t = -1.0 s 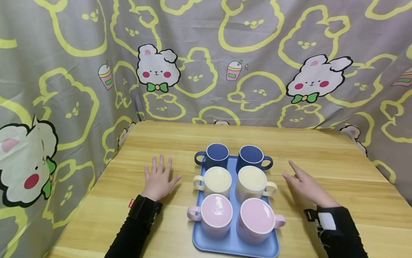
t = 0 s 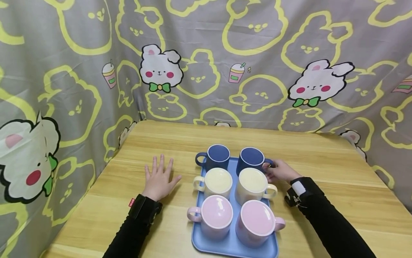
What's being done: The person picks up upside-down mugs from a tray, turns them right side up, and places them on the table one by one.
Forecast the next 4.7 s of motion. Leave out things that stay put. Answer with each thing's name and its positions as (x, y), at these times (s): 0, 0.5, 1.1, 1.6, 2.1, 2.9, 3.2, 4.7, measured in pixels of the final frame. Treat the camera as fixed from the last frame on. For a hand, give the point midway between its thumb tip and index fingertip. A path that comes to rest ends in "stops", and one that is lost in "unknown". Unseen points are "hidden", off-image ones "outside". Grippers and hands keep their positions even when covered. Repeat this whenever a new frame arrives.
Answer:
dark blue mug: (250, 160) (254, 159) (263, 149) (248, 157) (242, 159) (197, 132) (185, 138) (167, 135)
right hand: (268, 171) (276, 160) (280, 134) (259, 140) (257, 144) (299, 156) (297, 162) (297, 183)

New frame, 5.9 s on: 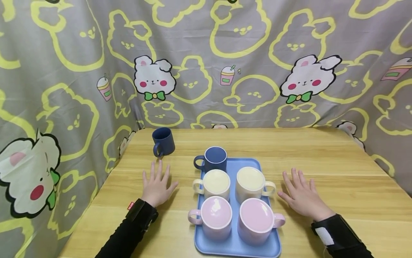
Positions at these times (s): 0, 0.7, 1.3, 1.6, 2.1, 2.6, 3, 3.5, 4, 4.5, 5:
cream mug: (250, 185) (250, 185) (248, 183) (257, 180) (271, 167) (253, 178) (249, 183) (243, 179) (214, 153) (190, 135) (181, 138)
right hand: (285, 182) (270, 192) (273, 191) (280, 179) (292, 160) (266, 166) (261, 166) (256, 164) (285, 155) (308, 173) (306, 183)

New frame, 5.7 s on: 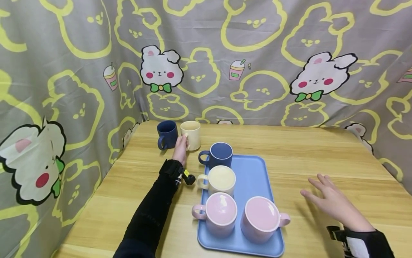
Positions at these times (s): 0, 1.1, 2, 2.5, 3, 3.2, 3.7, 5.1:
pink mug: (260, 219) (260, 219) (260, 219) (260, 219) (260, 219) (260, 219) (257, 216) (263, 198)
left hand: (190, 138) (192, 140) (178, 180) (176, 181) unknown
right hand: (312, 185) (309, 191) (297, 191) (297, 191) (282, 226) (282, 228) (287, 220) (271, 190)

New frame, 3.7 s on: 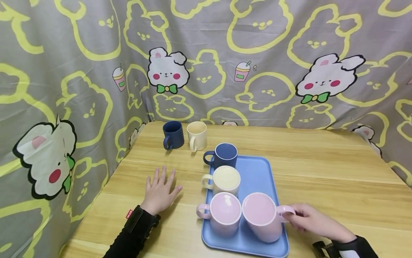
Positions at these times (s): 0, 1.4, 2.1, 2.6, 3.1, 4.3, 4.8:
pink mug: (262, 217) (268, 198) (256, 199) (245, 179) (229, 153) (223, 126) (225, 133)
left hand: (182, 179) (266, 183) (268, 179) (257, 162) (241, 135) (223, 122) (226, 132)
right hand: (292, 221) (276, 190) (270, 185) (282, 168) (305, 180) unknown

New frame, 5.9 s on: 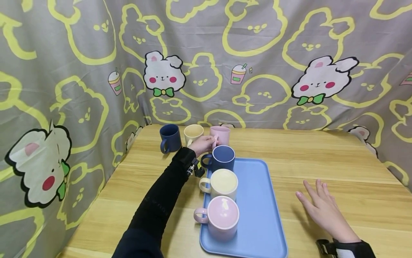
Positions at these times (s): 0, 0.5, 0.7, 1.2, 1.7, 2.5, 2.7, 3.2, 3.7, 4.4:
dark blue mug: (223, 158) (223, 158) (223, 158) (223, 158) (223, 158) (223, 158) (223, 158) (224, 158) (229, 160) (233, 160)
left hand: (223, 141) (222, 144) (225, 144) (223, 147) (224, 148) (208, 162) (209, 167) (210, 165) (219, 155) (241, 147)

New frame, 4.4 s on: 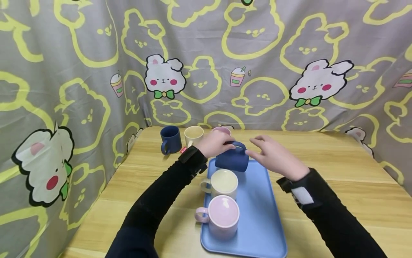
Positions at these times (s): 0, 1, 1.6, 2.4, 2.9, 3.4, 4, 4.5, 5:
dark blue mug: (232, 160) (238, 165) (247, 158) (245, 144) stops
left hand: (240, 147) (248, 150) (215, 151) (177, 175) (175, 175) unknown
right hand: (253, 146) (247, 152) (258, 148) (258, 145) (257, 147) (254, 148) (254, 151) (256, 149) (287, 163)

